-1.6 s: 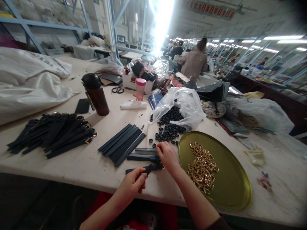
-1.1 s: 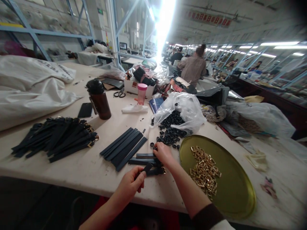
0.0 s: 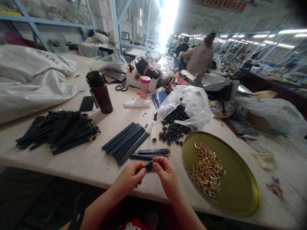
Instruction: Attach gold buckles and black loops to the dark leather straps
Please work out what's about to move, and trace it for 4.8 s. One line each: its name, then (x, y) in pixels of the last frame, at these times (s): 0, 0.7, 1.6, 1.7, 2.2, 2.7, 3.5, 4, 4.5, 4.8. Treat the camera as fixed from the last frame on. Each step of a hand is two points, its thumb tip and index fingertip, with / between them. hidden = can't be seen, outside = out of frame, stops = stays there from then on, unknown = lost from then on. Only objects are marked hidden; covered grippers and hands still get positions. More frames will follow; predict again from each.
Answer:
dark leather strap with gold buckle: (146, 167) (148, 169) (147, 178) (147, 179) (147, 184) stops
small black loop: (153, 164) (149, 169) hidden hidden hidden hidden hidden hidden hidden hidden
left hand: (148, 169)/(146, 175) (148, 171)/(149, 167) (149, 182)/(149, 182) (150, 183)/(151, 180) (150, 190)/(153, 183) (148, 188)/(152, 182) (148, 190)/(155, 179) (148, 192)/(156, 179) (150, 187)/(152, 178) (148, 184)/(151, 177)
right hand: (154, 163)/(154, 161) (160, 165)/(152, 168) (153, 175)/(156, 182) (153, 173)/(156, 176) (150, 181)/(150, 185) (151, 184)/(150, 186) (153, 179)/(152, 182) (150, 178)/(149, 180) (150, 182)/(149, 186) (150, 181)/(150, 186)

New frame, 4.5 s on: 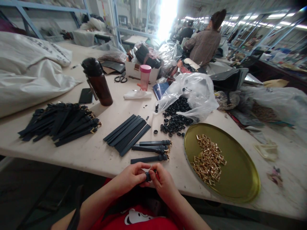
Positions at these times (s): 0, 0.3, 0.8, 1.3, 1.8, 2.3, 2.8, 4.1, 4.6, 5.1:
dark leather strap with gold buckle: (148, 175) (148, 174) (150, 172) (150, 172) (150, 175) (150, 176) (150, 178) (154, 179) (154, 175) (153, 176)
left hand: (150, 176)/(153, 168) (149, 174)/(152, 167) (151, 169)/(150, 179) (148, 171)/(147, 181) (149, 179)/(145, 184) (149, 177)/(144, 187) (149, 178)/(143, 189) (156, 184)/(153, 191) (153, 177)/(149, 182) (152, 178)/(150, 186)
right hand: (151, 171)/(150, 175) (151, 171)/(151, 175) (155, 165)/(155, 170) (155, 170)/(155, 170) (154, 172)/(154, 174) (155, 173)/(155, 175) (154, 178)/(153, 179) (159, 174)/(153, 172) (158, 173)/(158, 176) (157, 175)/(156, 179)

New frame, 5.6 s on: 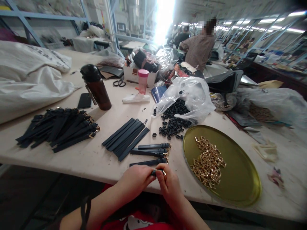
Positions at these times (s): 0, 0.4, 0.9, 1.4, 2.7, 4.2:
dark leather strap with gold buckle: (153, 172) (151, 159) stops
dark leather strap: (134, 144) (138, 138) (139, 139) (132, 164) (147, 160) (155, 163)
small black loop: (154, 135) (154, 135) (154, 135) (152, 133) (156, 156) hidden
left hand: (154, 176)/(153, 177) (141, 147)/(142, 145) (136, 141)/(135, 142) (138, 161)/(143, 150) (149, 162)/(147, 171) (152, 169)/(152, 173)
right hand: (158, 171)/(155, 171) (165, 152)/(165, 147) (168, 155)/(166, 151) (153, 134)/(150, 135) (158, 155)/(156, 153) (195, 158)/(194, 161)

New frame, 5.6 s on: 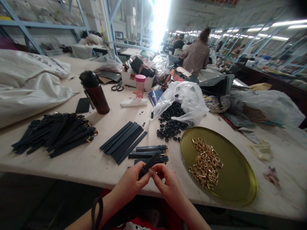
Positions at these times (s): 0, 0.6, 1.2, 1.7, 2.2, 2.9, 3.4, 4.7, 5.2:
dark leather strap: (148, 165) (145, 165) (146, 165) (147, 165) (149, 178) (150, 174) (152, 174) stops
gold buckle: (153, 171) (153, 174) (151, 173) (156, 173) (158, 170) (148, 175) (145, 177) stops
left hand: (151, 173)/(149, 175) (151, 170)/(151, 173) (150, 173)/(150, 174) (147, 170)/(146, 179) (149, 182)/(149, 189) (150, 178)/(151, 186) (152, 178)/(150, 184) (153, 182)/(150, 186) (153, 180)/(152, 187)
right hand: (153, 174)/(151, 173) (151, 182)/(148, 181) (153, 177)/(151, 175) (158, 172)/(159, 171) (161, 170)/(161, 168) (152, 174)/(153, 173) (152, 175)/(153, 175) (152, 176)/(151, 176) (152, 176)/(151, 174)

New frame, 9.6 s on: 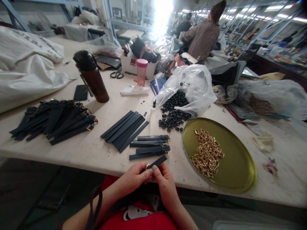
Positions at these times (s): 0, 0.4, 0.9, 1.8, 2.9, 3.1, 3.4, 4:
left hand: (154, 170)/(150, 177) (154, 169)/(150, 177) (154, 172)/(151, 177) (154, 169)/(152, 176) (152, 167)/(146, 173) (153, 165)/(146, 172) (153, 165)/(145, 170) (151, 165)/(146, 169)
right hand: (154, 166)/(152, 164) (154, 166)/(152, 164) (154, 165)/(152, 165) (158, 162)/(154, 167) (154, 163)/(153, 169) (154, 159)/(151, 166) (150, 162)/(147, 162) (152, 164)/(151, 167)

